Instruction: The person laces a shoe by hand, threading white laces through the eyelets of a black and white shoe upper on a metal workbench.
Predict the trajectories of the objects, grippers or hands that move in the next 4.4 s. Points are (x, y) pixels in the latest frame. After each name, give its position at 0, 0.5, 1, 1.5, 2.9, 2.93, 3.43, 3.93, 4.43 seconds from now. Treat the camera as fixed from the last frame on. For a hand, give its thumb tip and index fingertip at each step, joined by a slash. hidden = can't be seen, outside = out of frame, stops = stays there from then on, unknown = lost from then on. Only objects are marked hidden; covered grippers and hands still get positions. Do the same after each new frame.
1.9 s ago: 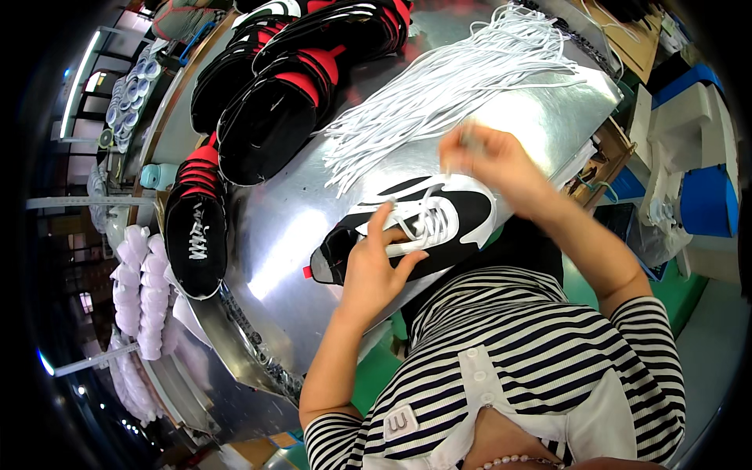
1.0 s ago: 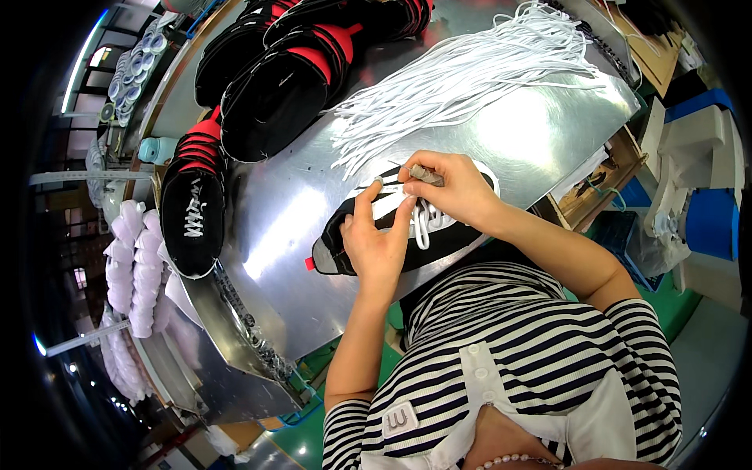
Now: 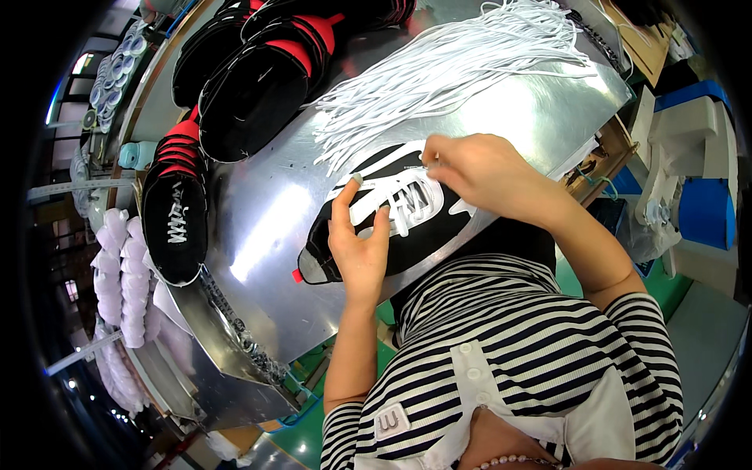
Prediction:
black and white shoe upper: (388, 215) (395, 219) (402, 216) (395, 201) (395, 204) (397, 206) (404, 214) (411, 212) (410, 221)
white shoelace: (410, 202) (411, 204) (404, 211) (410, 192) (403, 195) (409, 197) (422, 202) (424, 200) (431, 209)
small lacing awl: (434, 146) (446, 136) (460, 179) (470, 220) hidden hidden (444, 147) (448, 157) (446, 168)
left hand: (383, 207)/(355, 181) (392, 219)/(366, 185) (384, 199)/(372, 179) (380, 230)/(350, 198) (406, 232)/(396, 213) (407, 233)/(397, 214) (402, 248)/(409, 236) (377, 249)/(395, 239) (382, 228)/(373, 207)
right hand: (425, 176)/(423, 160) (421, 149)/(413, 141) (411, 213)/(406, 209) (441, 232)/(434, 219) (415, 223)/(422, 215) (426, 224)/(430, 215) (430, 156)/(429, 150) (437, 171)/(435, 163) (447, 178)/(443, 169)

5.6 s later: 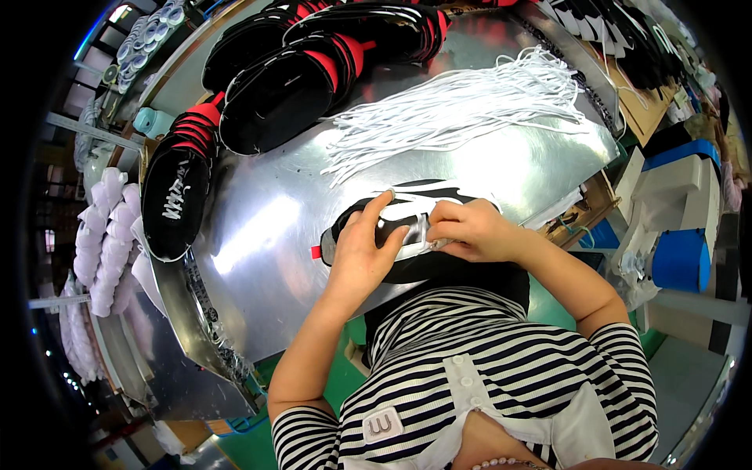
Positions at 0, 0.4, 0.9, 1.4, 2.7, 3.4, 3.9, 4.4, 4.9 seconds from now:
black and white shoe upper: (411, 233) (413, 227) (415, 228) (414, 229) (186, 213) stops
black and white shoe upper: (275, 103) (275, 103) (275, 103) (275, 103) (275, 103) (272, 235) (320, 229) (343, 254) (344, 227)
white shoelace: (423, 229) (427, 225) (427, 225) (436, 226) (186, 213) stops
white shoelace: hidden hidden hidden hidden hidden hidden (637, 308) (410, 280) (414, 270)
small lacing awl: hidden (456, 238) (444, 203) (492, 165) hidden (359, 140) (376, 172) (396, 210) (407, 207)
left hand: (401, 233)/(387, 197) (410, 229)/(394, 191) (410, 228)/(396, 188) (397, 225)/(392, 193) (251, 168)/(228, 157) (358, 260)/(352, 241) (316, 235)/(303, 226) (340, 233)/(347, 246) (357, 209)/(381, 207)
right hand: (442, 249)/(439, 240) (450, 247)/(448, 237) (438, 210)/(437, 201) (477, 172)/(473, 169) (367, 133)/(368, 126) (357, 147)/(356, 141) (717, 255)/(723, 223) (377, 218)/(373, 218) (387, 216)/(387, 222)

